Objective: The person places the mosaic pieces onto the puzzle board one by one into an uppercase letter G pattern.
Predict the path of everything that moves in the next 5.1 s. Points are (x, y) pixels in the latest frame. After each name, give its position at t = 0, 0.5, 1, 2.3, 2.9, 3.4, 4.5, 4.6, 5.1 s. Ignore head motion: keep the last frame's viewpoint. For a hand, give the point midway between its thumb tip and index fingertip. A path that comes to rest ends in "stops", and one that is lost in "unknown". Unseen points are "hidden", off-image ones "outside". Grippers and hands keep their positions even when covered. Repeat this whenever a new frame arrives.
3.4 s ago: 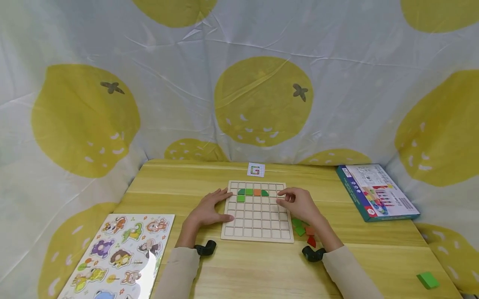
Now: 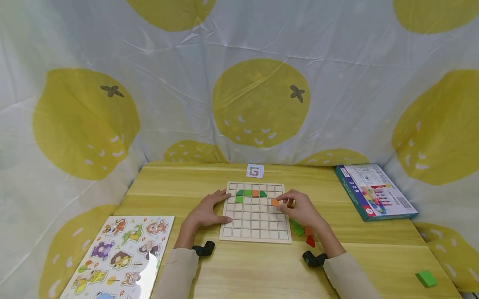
orange square tile: (275, 202) (255, 202) (245, 206) (239, 206) stops
light green square tile: (306, 220) (306, 220) (306, 220) (306, 220) (306, 220) hidden (312, 215) (312, 214) (310, 210)
right hand: (272, 205) (252, 205) (241, 207) (236, 207) (260, 207) (288, 209) (310, 218) (310, 217) (308, 212)

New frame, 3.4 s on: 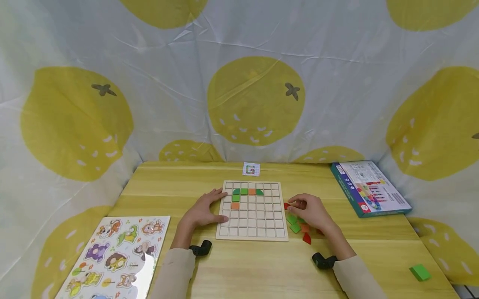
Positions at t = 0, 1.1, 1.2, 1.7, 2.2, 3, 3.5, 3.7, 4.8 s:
light green square tile: hidden (309, 213) (308, 212) (306, 208) (293, 203) (263, 205) (246, 211) (241, 212) (234, 213)
right hand: (284, 207) (306, 215) (306, 215) (304, 209) (291, 206) (259, 208) (242, 214) (237, 215) (231, 215)

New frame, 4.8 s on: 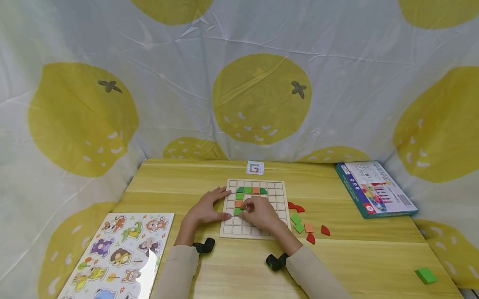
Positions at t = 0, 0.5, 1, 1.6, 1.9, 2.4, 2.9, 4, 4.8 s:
right hand: (234, 213) (241, 211) (262, 209) (287, 208) (296, 208) (299, 209) (300, 206) (303, 209) (288, 207)

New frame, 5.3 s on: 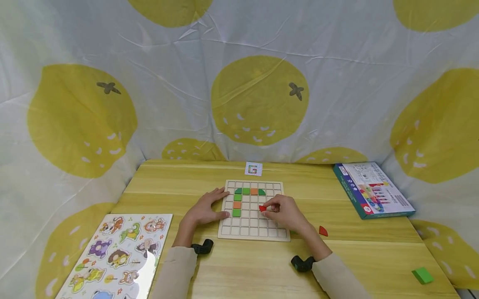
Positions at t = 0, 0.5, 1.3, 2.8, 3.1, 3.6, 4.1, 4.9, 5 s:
red quarter-circle tile: (263, 208) (244, 216) (236, 220) stops
light green square tile: (294, 219) (294, 219) (294, 219) (294, 219) (294, 219) (294, 219) (294, 218) (299, 212) (299, 210)
right hand: (258, 213) (238, 220) (230, 224) (250, 218) (269, 215) (295, 214) (292, 217) (296, 214) (296, 213)

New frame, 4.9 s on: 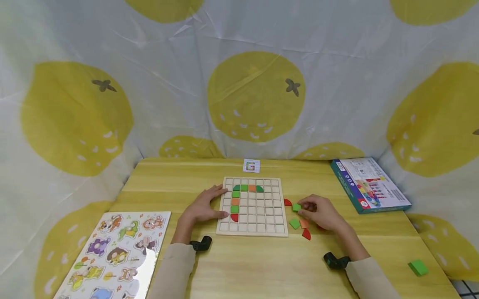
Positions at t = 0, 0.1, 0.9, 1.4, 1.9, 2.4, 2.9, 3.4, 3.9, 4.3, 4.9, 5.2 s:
light green square tile: (296, 208) (296, 206) (275, 206) (258, 210) (246, 215) stops
right hand: (294, 210) (294, 209) (272, 208) (254, 212) (242, 218) (239, 220) (240, 219) (247, 217) (271, 212) (291, 214) (301, 221) (302, 219)

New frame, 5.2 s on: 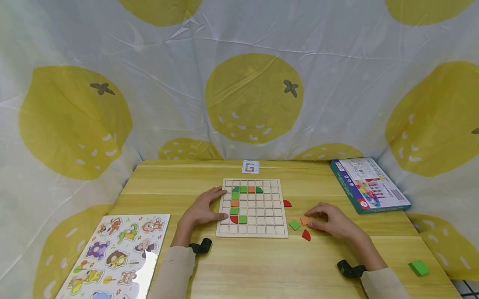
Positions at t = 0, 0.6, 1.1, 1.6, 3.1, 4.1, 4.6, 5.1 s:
orange square tile: (305, 220) (302, 215) (294, 209) (282, 209) (253, 220) stops
right hand: (302, 220) (300, 218) (291, 211) (279, 212) (250, 222) (249, 222) (252, 219) (269, 214)

